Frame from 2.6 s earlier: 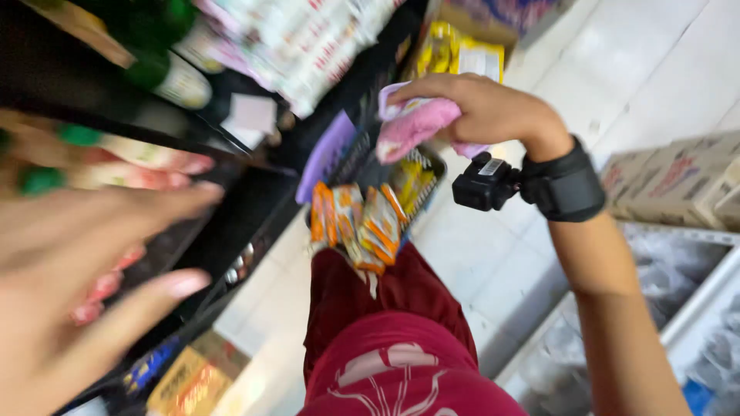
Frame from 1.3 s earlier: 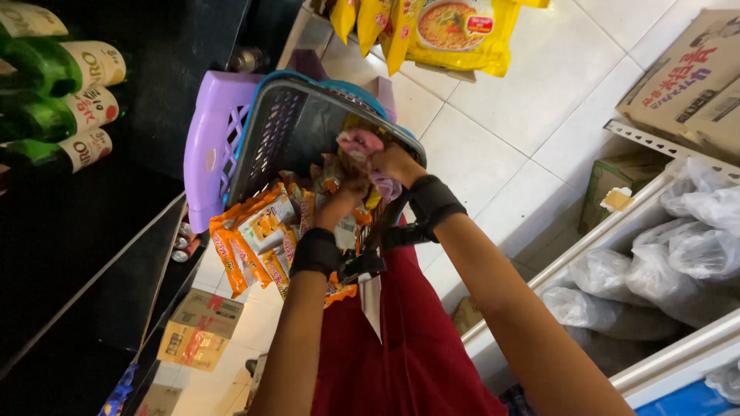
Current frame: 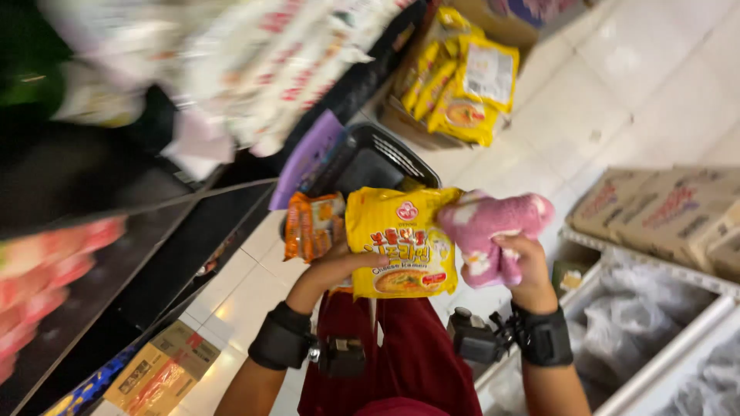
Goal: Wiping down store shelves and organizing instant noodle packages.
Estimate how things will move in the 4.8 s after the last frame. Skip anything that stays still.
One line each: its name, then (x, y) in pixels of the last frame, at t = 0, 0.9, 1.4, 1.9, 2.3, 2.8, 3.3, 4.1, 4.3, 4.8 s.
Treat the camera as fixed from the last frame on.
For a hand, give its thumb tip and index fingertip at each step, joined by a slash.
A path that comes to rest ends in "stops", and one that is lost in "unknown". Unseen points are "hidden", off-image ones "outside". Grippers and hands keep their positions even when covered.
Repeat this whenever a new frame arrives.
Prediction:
pink floral cloth: (491, 229) (207, 306) (172, 348) (143, 378) (189, 342) (225, 352) (264, 288) (123, 385) (115, 385) (6, 375)
yellow cheese ramen packet: (401, 243) (237, 267) (222, 285) (184, 311) (80, 347) (78, 332) (150, 331) (122, 368) (121, 350) (140, 375)
left hand: (385, 266)/(392, 225) (279, 295)/(245, 259) (267, 316)/(241, 274) (191, 314)/(200, 269) (68, 362)/(89, 295) (57, 356)/(81, 290) (128, 308)/(152, 256) (77, 374)/(131, 304) (93, 357)/(145, 291) (73, 363)/(116, 296)
right hand: (497, 244)/(493, 224) (222, 329)/(195, 306) (198, 370)/(159, 352) (173, 399)/(119, 395) (200, 370)/(160, 357) (229, 364)/(219, 370) (243, 356)/(266, 214) (158, 393)/(87, 410) (155, 397)/(92, 404) (76, 384)/outside

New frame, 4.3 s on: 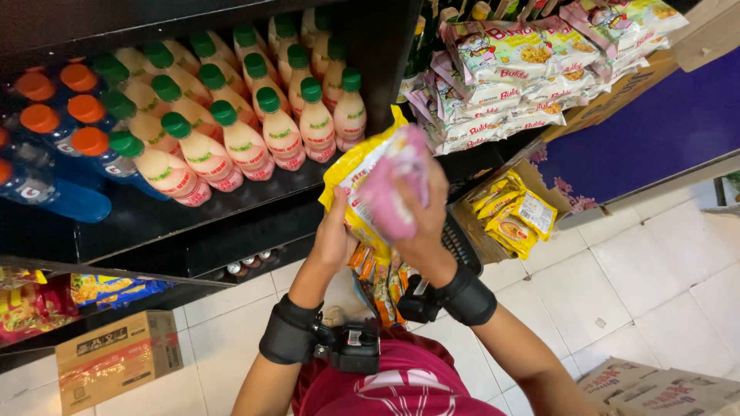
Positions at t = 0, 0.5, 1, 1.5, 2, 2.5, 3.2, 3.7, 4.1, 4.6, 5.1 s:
pink floral cloth: (395, 181) (376, 145) (370, 156) (340, 206) (449, 127) outside outside (567, 103) (516, 260) (461, 290) (425, 291)
yellow cheese ramen packet: (368, 185) (358, 208) (330, 193) (307, 176) (324, 72) outside outside outside hidden hidden hidden
left hand: (337, 187)/(368, 176) (324, 185)/(349, 172) (291, 188)/(324, 172) (265, 180)/(307, 157) (321, 186)/(303, 91) outside outside (393, 71)/(383, 12) (437, 230)/(439, 230) (410, 306)/(410, 308) (400, 325)/(399, 321)
right hand: (384, 210)/(394, 178) (367, 177)/(370, 141) (358, 188)/(357, 157) (324, 251)/(335, 201) (399, 149)/(468, 54) outside outside (535, 130)/(576, 83) (506, 265)/(516, 247) (466, 295)/(462, 287) (424, 294)/(422, 297)

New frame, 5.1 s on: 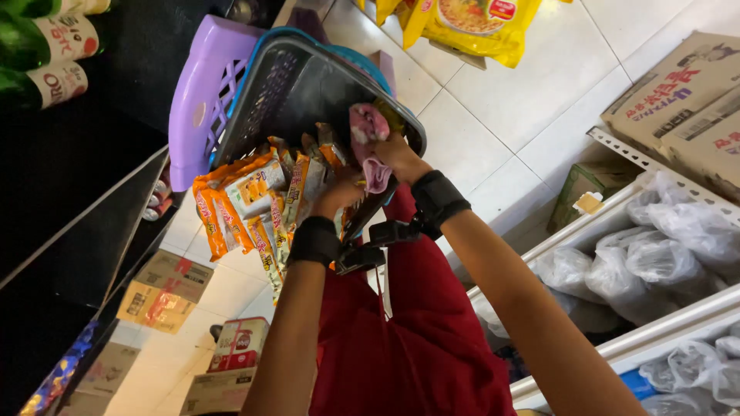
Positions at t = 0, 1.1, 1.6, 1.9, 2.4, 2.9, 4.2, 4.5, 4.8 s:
pink floral cloth: (370, 139) outside outside outside outside outside outside outside outside
yellow cheese ramen packet: (384, 125) outside outside hidden outside hidden hidden hidden hidden
left hand: (367, 183)/(365, 176) (299, 338)/(326, 267) outside/(77, 392) outside outside outside outside outside outside
right hand: (369, 146)/(370, 148) outside outside outside outside outside unknown

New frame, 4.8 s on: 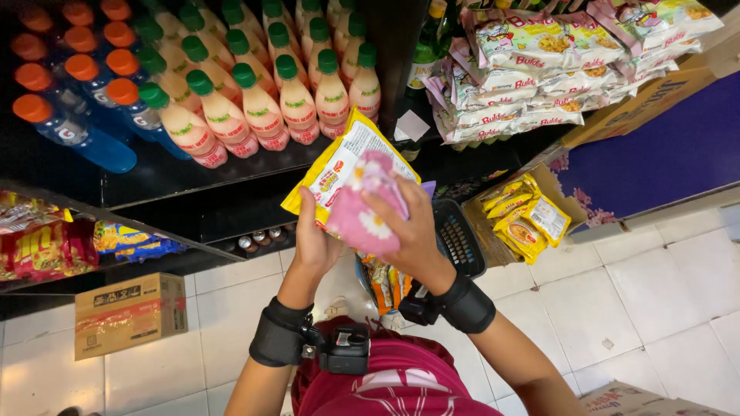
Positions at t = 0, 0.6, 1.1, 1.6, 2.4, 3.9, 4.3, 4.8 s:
pink floral cloth: (368, 206) (371, 162) (349, 245) (417, 198) outside outside outside outside
yellow cheese ramen packet: (350, 173) (353, 220) (331, 176) (357, 153) outside outside outside outside
left hand: (301, 188)/(342, 173) (323, 203)/(348, 191) (284, 180)/(320, 163) (332, 181)/(344, 134) outside outside outside outside
right hand: (365, 234)/(366, 194) (363, 198)/(365, 160) (352, 267)/(349, 237) (394, 232)/(420, 189) outside outside outside outside

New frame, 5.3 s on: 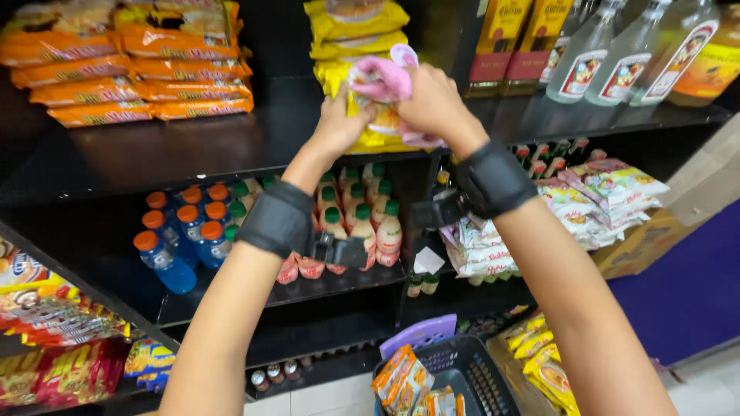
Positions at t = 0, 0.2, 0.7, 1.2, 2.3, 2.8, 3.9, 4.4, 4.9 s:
pink floral cloth: (385, 81) (406, 61) (464, 46) (466, 49) (493, 240) outside (575, 402) outside (596, 385)
yellow cheese ramen packet: (368, 106) (384, 90) (393, 98) (391, 99) (406, 102) hidden hidden hidden hidden
yellow cheese ramen packet: (584, 346) (584, 346) (584, 346) (584, 346) (584, 346) (584, 346) (585, 351) (596, 361) (590, 317)
left hand: (375, 105)/(347, 77) (393, 107)/(363, 63) (424, 102)/(403, 73) (424, 94)/(399, 69) (419, 148)/(419, 106) (471, 313)/(474, 314) (518, 369)/(521, 385) (534, 393)/(528, 392) (534, 362)/(524, 349)
right hand: (402, 101)/(407, 84) (419, 87)/(423, 57) (451, 77)/(467, 36) (456, 82)/(473, 41) (490, 245)/(494, 226) outside (566, 390)/(563, 400) outside (584, 387)/(598, 378)

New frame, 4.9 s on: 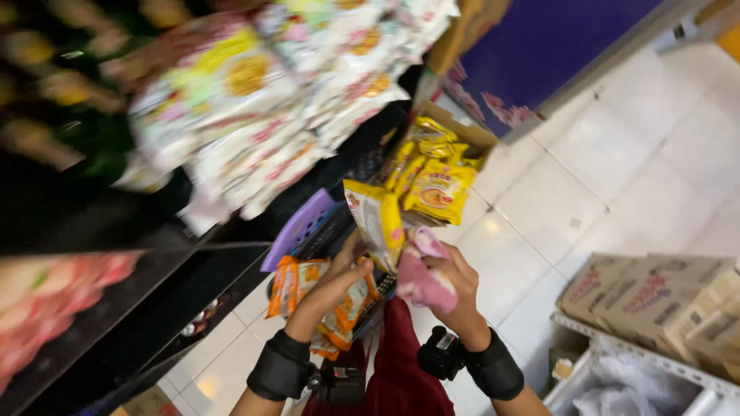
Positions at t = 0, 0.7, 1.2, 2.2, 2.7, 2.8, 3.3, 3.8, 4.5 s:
pink floral cloth: (424, 270) (112, 394) (48, 375) outside outside outside (201, 327) outside outside
yellow cheese ramen packet: (377, 224) outside outside outside outside outside outside outside outside
left hand: (366, 262)/(364, 232) (186, 376)/(184, 321) (198, 371)/(182, 323) (16, 397)/(74, 332) (18, 404)/(71, 344) (25, 402)/(77, 349) (102, 370)/(147, 330) outside/(83, 356) outside/(83, 364)
right hand: (413, 278)/(424, 262) outside/(101, 392) (62, 414)/(17, 391) outside outside outside (175, 378)/(166, 289) outside outside

